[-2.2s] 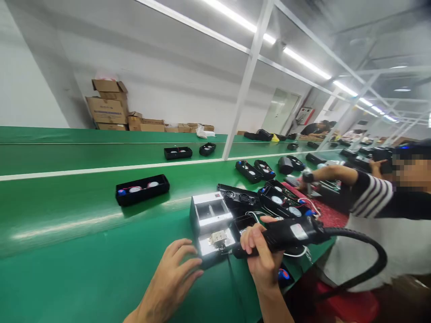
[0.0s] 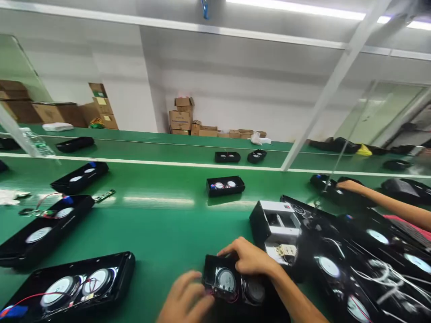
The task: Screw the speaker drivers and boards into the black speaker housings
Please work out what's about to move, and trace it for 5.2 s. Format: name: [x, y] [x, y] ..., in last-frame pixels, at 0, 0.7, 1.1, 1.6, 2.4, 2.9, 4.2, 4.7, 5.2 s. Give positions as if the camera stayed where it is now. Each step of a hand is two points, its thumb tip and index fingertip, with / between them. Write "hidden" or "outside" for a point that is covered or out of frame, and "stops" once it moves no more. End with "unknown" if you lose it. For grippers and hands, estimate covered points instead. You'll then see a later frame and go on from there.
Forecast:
black electric screwdriver: [306, 251] [306, 251] [306, 251] [306, 251] [306, 251] [306, 251] [306, 251] [319, 252] [337, 243]
black two-driver speaker housing: [241, 285] [231, 285] [237, 282] [239, 284] [241, 291] [220, 282] [222, 284] [220, 282] [219, 281]
left hand: [212, 313]/[210, 300] [212, 284]/[209, 282] [225, 285]/[220, 275] [215, 283]/[218, 288] [219, 297]/[233, 295] [212, 294]/[209, 272] [212, 303]/[209, 278] unknown
right hand: [241, 268]/[214, 259] [238, 274]/[228, 276] [243, 289]/[233, 278] [247, 282]/[239, 285] [249, 314]/[234, 315] [226, 291]/[215, 282] [219, 307]/[218, 300] [300, 252]/[308, 247] [304, 232]/[318, 230]

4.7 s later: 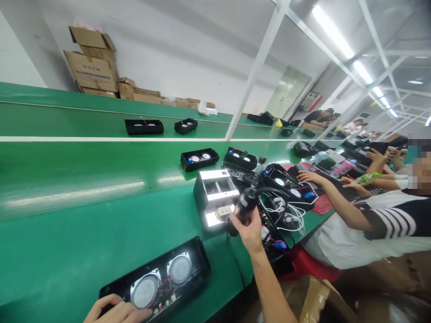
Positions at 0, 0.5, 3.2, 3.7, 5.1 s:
black electric screwdriver: [245, 206] [256, 198] [263, 214] [224, 233] [241, 226]
right hand: [232, 211]/[238, 205] [233, 195]/[244, 189] [230, 216]/[237, 204] [191, 241]/[197, 228] [208, 232]/[215, 223]

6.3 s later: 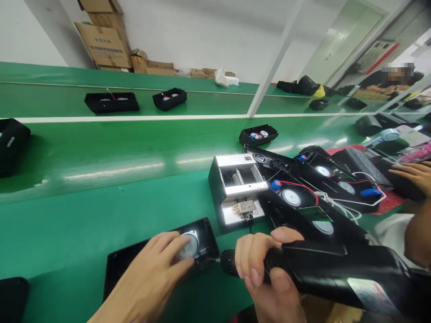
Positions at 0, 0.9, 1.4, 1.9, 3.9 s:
black electric screwdriver: [323, 272] [299, 196] [357, 242] [404, 306] [213, 308]
black two-driver speaker housing: [163, 265] [162, 258] [164, 263] hidden [146, 301]
left hand: [182, 261]/[189, 262] [186, 252]/[184, 260] [185, 246]/[184, 261] unknown
right hand: [286, 271]/[283, 241] [266, 190]/[276, 185] [323, 234]/[315, 219] [341, 284]/[335, 261] [164, 290]/[178, 284]

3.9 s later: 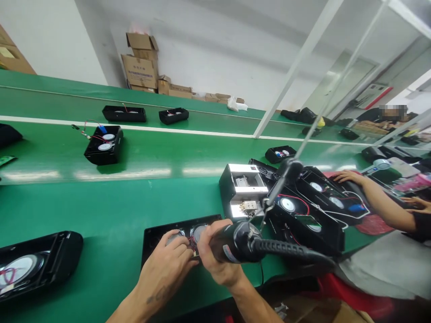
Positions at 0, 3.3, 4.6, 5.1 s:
black electric screwdriver: [230, 243] [259, 203] stops
black two-driver speaker housing: [183, 246] [199, 145] stops
black two-driver speaker housing: [104, 144] [178, 241] [179, 238] [178, 242]
left hand: [195, 254]/[191, 263] [172, 267]/[168, 265] [160, 260]/[175, 247] [170, 259]/[174, 261]
right hand: [198, 237]/[207, 234] [200, 234]/[184, 225] [191, 252]/[190, 258] [189, 265]/[190, 267]

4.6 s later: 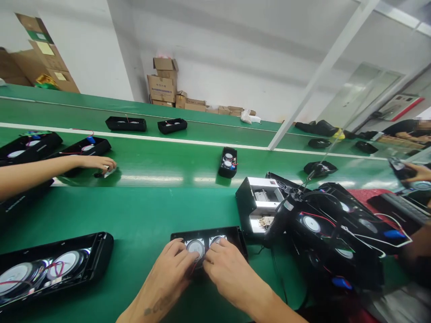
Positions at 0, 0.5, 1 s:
black two-driver speaker housing: [207, 249] [207, 251] [204, 240]
left hand: [181, 270]/[197, 258] [191, 270]/[195, 272] [196, 250]/[196, 233]
right hand: [211, 265]/[210, 271] [210, 278]/[211, 281] [208, 247]/[201, 233]

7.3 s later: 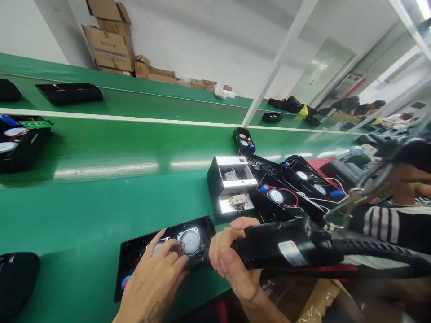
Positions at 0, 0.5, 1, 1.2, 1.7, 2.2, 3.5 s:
black electric screwdriver: [276, 246] [248, 254] [226, 261] [314, 225] [312, 175] [316, 176] [303, 209]
black two-driver speaker housing: [166, 256] [165, 255] [163, 261] [155, 244] [147, 127] [159, 134] [159, 134]
black two-driver speaker housing: [20, 144] [20, 144] [20, 144] [20, 144] [20, 144] [20, 144] [83, 206]
left hand: [183, 261]/[186, 265] [182, 260]/[185, 268] [178, 264]/[188, 269] [158, 245]/[175, 238] [153, 169]/[159, 165] [97, 211]/[104, 210] [116, 228]/[113, 216]

